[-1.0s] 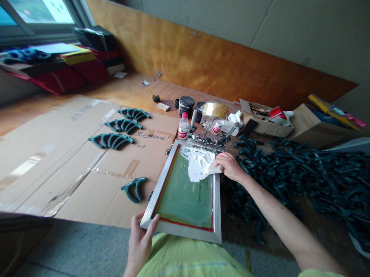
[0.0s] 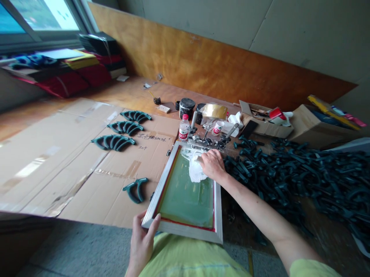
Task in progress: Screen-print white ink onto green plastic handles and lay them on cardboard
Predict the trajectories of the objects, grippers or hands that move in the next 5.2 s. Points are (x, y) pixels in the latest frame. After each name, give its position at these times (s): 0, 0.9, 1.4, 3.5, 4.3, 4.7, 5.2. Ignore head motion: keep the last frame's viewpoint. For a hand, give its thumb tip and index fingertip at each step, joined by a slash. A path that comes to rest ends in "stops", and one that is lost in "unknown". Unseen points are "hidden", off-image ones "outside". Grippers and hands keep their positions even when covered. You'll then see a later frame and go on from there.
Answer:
aluminium screen-printing frame with green mesh: (186, 192) (185, 191) (186, 192) (200, 169) (205, 138) (208, 137) (201, 159)
small wooden squeegee: (200, 160) (203, 156) (203, 158) (212, 143) stops
green plastic handle: hidden hidden hidden hidden (228, 182) (199, 173) (202, 173)
left hand: (157, 216)/(151, 214) (158, 216)/(151, 213) (158, 217)/(151, 213) (110, 180)/(139, 161) (135, 110)/(153, 118) (132, 111)/(154, 120) (133, 139)/(152, 147)
right hand: (202, 161)/(202, 160) (205, 159)/(205, 159) (205, 159)/(205, 159) (245, 168)/(240, 171) (227, 184)/(225, 182) (199, 178)/(200, 177) (221, 168)/(221, 164)

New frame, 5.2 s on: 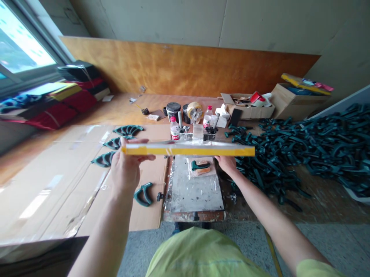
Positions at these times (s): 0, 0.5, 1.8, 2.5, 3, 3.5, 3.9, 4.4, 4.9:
aluminium screen-printing frame with green mesh: (188, 148) (190, 180) (190, 180) (196, 127) (196, 127) (196, 127) (196, 127) (196, 127) (190, 172)
small wooden squeegee: (198, 134) (198, 146) (197, 141) hidden hidden hidden hidden hidden (197, 139)
green plastic handle: (199, 165) hidden hidden (191, 165) (129, 206) (131, 199) (129, 202) stops
green plastic handle: hidden hidden hidden hidden hidden hidden (228, 160) (197, 167) hidden
left hand: (126, 142)/(144, 146) (164, 193)/(163, 187) (155, 187)/(157, 182) (176, 168)/(182, 171) (133, 205)/(136, 214) (148, 193)/(145, 206) (168, 178)/(167, 188) (151, 135)/(154, 140) (153, 163)/(161, 163)
right hand: (215, 157)/(215, 153) (200, 149)/(198, 146) (200, 142)/(198, 130) (194, 174)/(195, 172) (226, 173)/(221, 171) (227, 175)/(220, 170) (225, 165)/(225, 161) (200, 169)/(197, 166) (217, 149)/(216, 144)

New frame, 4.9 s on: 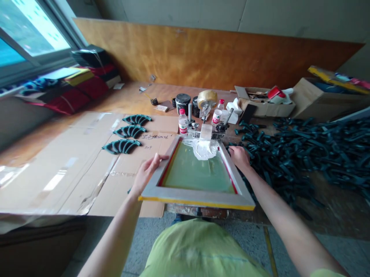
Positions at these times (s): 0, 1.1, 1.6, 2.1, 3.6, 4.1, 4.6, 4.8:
aluminium screen-printing frame with green mesh: (198, 169) (195, 176) (197, 165) (207, 122) stops
small wooden squeegee: (206, 134) (206, 162) (204, 128) (204, 128) (204, 128) (204, 128) (204, 128) hidden
green plastic handle: hidden hidden hidden (205, 162) hidden hidden (206, 180) (205, 178)
white wiping tissue: hidden hidden hidden hidden (222, 134) (223, 125) (249, 141) (243, 156)
left hand: (160, 156)/(168, 157) (172, 174)/(171, 170) (159, 151)/(168, 152) (175, 147)/(180, 149) unknown
right hand: (227, 147)/(226, 141) (210, 161)/(205, 162) (219, 132)/(218, 122) (212, 165)/(210, 163) (223, 133)/(222, 133) (223, 127)/(224, 128) (252, 137)/(251, 138) (244, 151)/(244, 151)

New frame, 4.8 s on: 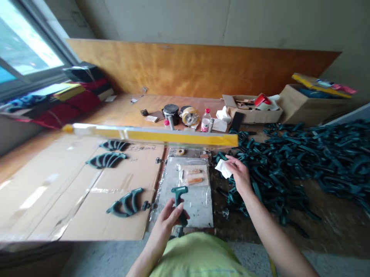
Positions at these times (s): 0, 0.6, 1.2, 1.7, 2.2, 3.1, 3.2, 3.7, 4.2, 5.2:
green plastic handle: (117, 210) (117, 210) (117, 210) (117, 210) (117, 210) (117, 210) (117, 210) (117, 210) (132, 209) (175, 207)
green plastic handle: (179, 197) (164, 202) (165, 204) (165, 206) (167, 205) (206, 214) (212, 211) hidden hidden hidden
white wiping tissue: (224, 168) (164, 194) (165, 196) (164, 192) (169, 187) (235, 187) (235, 189) (226, 184) (205, 183) (176, 199)
left hand: (182, 204)/(184, 203) (177, 210)/(174, 209) (177, 212)/(173, 210) (182, 215)/(179, 212) (183, 217)/(181, 212) (215, 215)/(212, 215) (220, 213)/(218, 212) (137, 206)/(139, 210) unknown
right hand: (225, 163)/(226, 163) (162, 206)/(156, 203) (162, 196)/(166, 202) (164, 193)/(167, 199) (170, 188)/(173, 195) (233, 182)/(237, 188) (232, 184)/(236, 189) (222, 182)/(228, 184) (201, 182)/(208, 184) (177, 198)/(177, 204)

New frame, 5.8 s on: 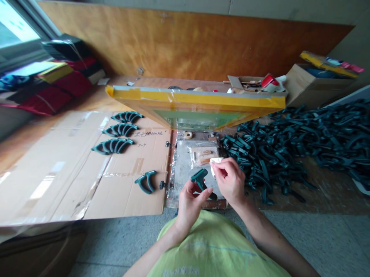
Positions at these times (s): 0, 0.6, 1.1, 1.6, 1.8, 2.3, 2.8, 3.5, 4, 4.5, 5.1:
aluminium screen-printing frame with green mesh: (197, 109) (197, 109) (197, 109) (197, 109) (197, 109) (197, 109) (197, 109) (197, 109) (197, 109) (193, 157) (191, 169)
small wooden squeegee: hidden hidden hidden hidden hidden (200, 121) (200, 121) (200, 121) (200, 121) (200, 121) (201, 145)
green plastic handle: (201, 181) (208, 183) (222, 179) (233, 173) (237, 170) (231, 161) hidden hidden hidden hidden hidden
white wiping tissue: (215, 164) (210, 168) (230, 160) (244, 154) (252, 145) (220, 125) hidden hidden hidden hidden hidden
left hand: (210, 190)/(204, 185) (219, 190)/(212, 191) (231, 188)/(223, 186) unknown
right hand: (212, 166)/(212, 171) (214, 169)/(214, 174) (228, 162)/(230, 169) (242, 156)/(243, 162) (251, 141)/(251, 146) (223, 125)/(221, 123) (262, 142)/(253, 141) (211, 158)/(205, 157) (196, 163)/(190, 156) unknown

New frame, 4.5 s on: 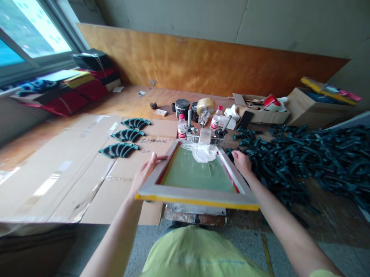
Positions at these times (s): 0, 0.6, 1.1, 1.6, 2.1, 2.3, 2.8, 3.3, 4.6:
aluminium screen-printing frame with green mesh: (197, 171) (193, 181) (192, 181) (193, 181) (204, 130) (202, 129) (202, 129) (202, 129) (195, 182)
small wooden squeegee: (205, 137) (203, 156) (206, 162) (203, 143) hidden hidden hidden hidden (204, 142)
green plastic handle: hidden hidden hidden hidden (202, 167) (202, 166) (129, 204) (134, 197) (134, 197)
left hand: (158, 155)/(166, 157) (170, 180)/(168, 174) (170, 180)/(169, 176) (167, 176)/(165, 170) (155, 127)/(166, 132) (185, 167)/(189, 170) (136, 198)/(138, 208) (133, 186)/(134, 193) (166, 175)/(167, 171)

